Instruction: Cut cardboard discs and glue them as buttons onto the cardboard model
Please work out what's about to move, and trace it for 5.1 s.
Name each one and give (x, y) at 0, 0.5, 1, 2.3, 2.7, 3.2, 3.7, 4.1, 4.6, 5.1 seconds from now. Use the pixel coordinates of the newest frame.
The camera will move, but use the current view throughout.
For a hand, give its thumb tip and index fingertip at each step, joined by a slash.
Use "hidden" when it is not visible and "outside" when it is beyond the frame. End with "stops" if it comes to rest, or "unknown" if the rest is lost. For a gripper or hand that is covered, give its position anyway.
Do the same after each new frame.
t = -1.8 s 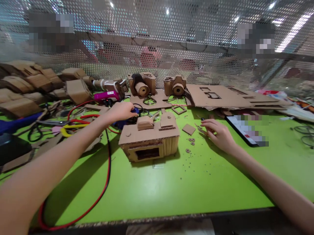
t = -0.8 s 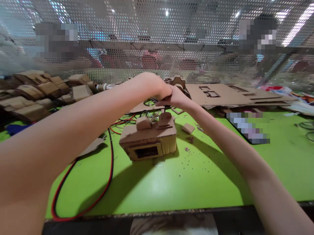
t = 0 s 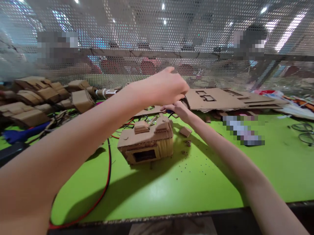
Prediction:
blue hot glue gun: hidden (177, 83) (209, 75) (206, 114) (208, 116) (210, 125) (213, 129) (211, 136) (211, 144) (211, 150)
small cardboard disc: (184, 153) (184, 153) (184, 153) hidden (179, 152) (171, 150) (165, 143) (166, 143) (168, 146) (168, 146)
left hand: (181, 97)/(177, 104) (142, 119)/(144, 119) (145, 124)/(144, 121) (180, 150)/(182, 155) (175, 165)/(176, 163) (164, 161)/(175, 166) (162, 142)/(161, 148) (167, 139)/(163, 144) (170, 141)/(166, 151) (169, 142)/(162, 157)
right hand: (161, 105)/(162, 105) (173, 94)/(172, 93) (196, 81)/(199, 86) (199, 121)/(199, 121) (200, 126)/(201, 123) (199, 136)/(201, 133) (200, 141)/(206, 143) (200, 151)/(193, 141) (203, 153)/(196, 147) (201, 155)/(197, 152)

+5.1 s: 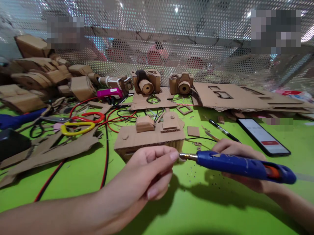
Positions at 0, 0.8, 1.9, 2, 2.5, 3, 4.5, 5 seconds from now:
blue hot glue gun: (239, 166) (236, 188) (228, 181) (233, 169) (210, 126) (202, 122) (190, 116) (190, 116)
cardboard camera model with rectangular window: (150, 137) (150, 137) (150, 137) (150, 137) (150, 137) (150, 137) (150, 137) (157, 139)
small cardboard disc: (181, 158) (183, 162) (179, 157) (178, 155) (176, 154) (175, 160) (177, 165) (181, 152)
left hand: (182, 150)/(172, 172) (186, 157)/(170, 179) (186, 153)/(165, 181) (181, 148)/(163, 172) (173, 153)/(172, 159) (170, 170)/(173, 166) (169, 183)/(171, 174) (164, 147)/(169, 119)
right hand: (223, 170)/(219, 167) (228, 168)/(218, 168) (225, 162)/(220, 167) (227, 157)/(222, 158) (214, 130)/(212, 127) (200, 125)/(201, 121) (178, 165)/(182, 169) (187, 151)/(187, 155)

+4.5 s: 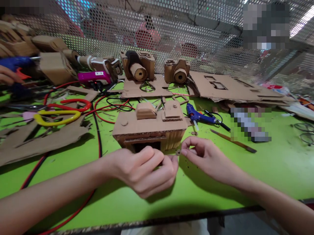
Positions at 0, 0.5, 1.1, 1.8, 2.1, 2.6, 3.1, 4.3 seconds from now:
cardboard camera model with rectangular window: (150, 129) (157, 128) (154, 132) stops
small cardboard disc: (178, 153) (182, 140) (182, 124) (183, 123) (183, 123) hidden hidden (181, 117)
left hand: (172, 170)/(172, 161) (164, 136)/(169, 108) (172, 114)/(173, 100) (172, 116)/(176, 103) (172, 116)/(176, 102) (173, 115)/(179, 105) (168, 111)/(177, 99) (170, 113)/(172, 96)
right hand: (178, 153)/(182, 156) (187, 139)/(187, 144) (186, 121)/(187, 126) (185, 121)/(187, 126) (186, 122)/(187, 126) (195, 117)/(190, 122) unknown

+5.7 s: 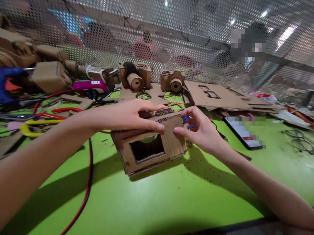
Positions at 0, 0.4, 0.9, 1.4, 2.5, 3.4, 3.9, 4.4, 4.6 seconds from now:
blue hot glue gun: (187, 121) (187, 121) (187, 121) (187, 121) (187, 121) (190, 122) (210, 112) (223, 113) (222, 114)
cardboard camera model with rectangular window: (149, 143) (148, 142) (148, 142) (148, 142) (148, 142) (133, 123) (135, 126) (138, 127) (138, 127)
small cardboard disc: (176, 131) (175, 130) (175, 131) (174, 131) (174, 131) (157, 119) (155, 131) (157, 135) (158, 137)
left hand: (166, 128)/(168, 111) (164, 126)/(169, 108) (164, 128)/(171, 110) (164, 127)/(170, 110) (163, 127)/(165, 108) (152, 111)/(147, 95) (146, 121)/(149, 102) (173, 153)/(178, 160) (182, 149)/(184, 155)
right hand: (172, 129)/(181, 119) (175, 124)/(179, 118) (171, 129)/(180, 119) (171, 129)/(180, 119) (171, 129)/(177, 119) (197, 130)/(193, 127) (205, 120)/(204, 117) (215, 120)/(211, 120) (214, 121)/(211, 121)

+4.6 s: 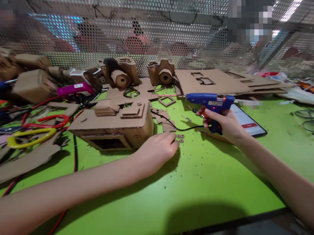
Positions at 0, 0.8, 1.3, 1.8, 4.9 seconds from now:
blue hot glue gun: (211, 102) (214, 104) (215, 122) (212, 132) hidden
small cardboard disc: (182, 140) (179, 142) (154, 148) (153, 149) (142, 126)
left hand: (169, 146)/(173, 152) (179, 151)/(176, 153) (150, 171)/(148, 165) (150, 173)/(148, 172) (140, 123)/(140, 125)
right hand: (202, 112)/(200, 112) (203, 116)/(200, 116) (209, 138)/(206, 137) (206, 148)/(206, 146) unknown

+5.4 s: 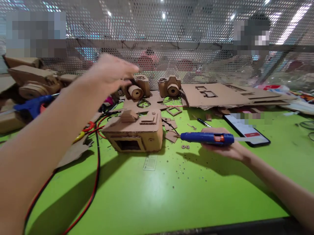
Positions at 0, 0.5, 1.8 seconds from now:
blue hot glue gun: (207, 138) (228, 144) (228, 131)
small cardboard disc: (139, 70) (167, 128) (152, 134)
left hand: (147, 71)/(143, 71) (167, 127)/(164, 135) (154, 122)/(147, 128)
right hand: (203, 147)/(203, 146) (213, 150)/(214, 148) (220, 133)/(211, 138)

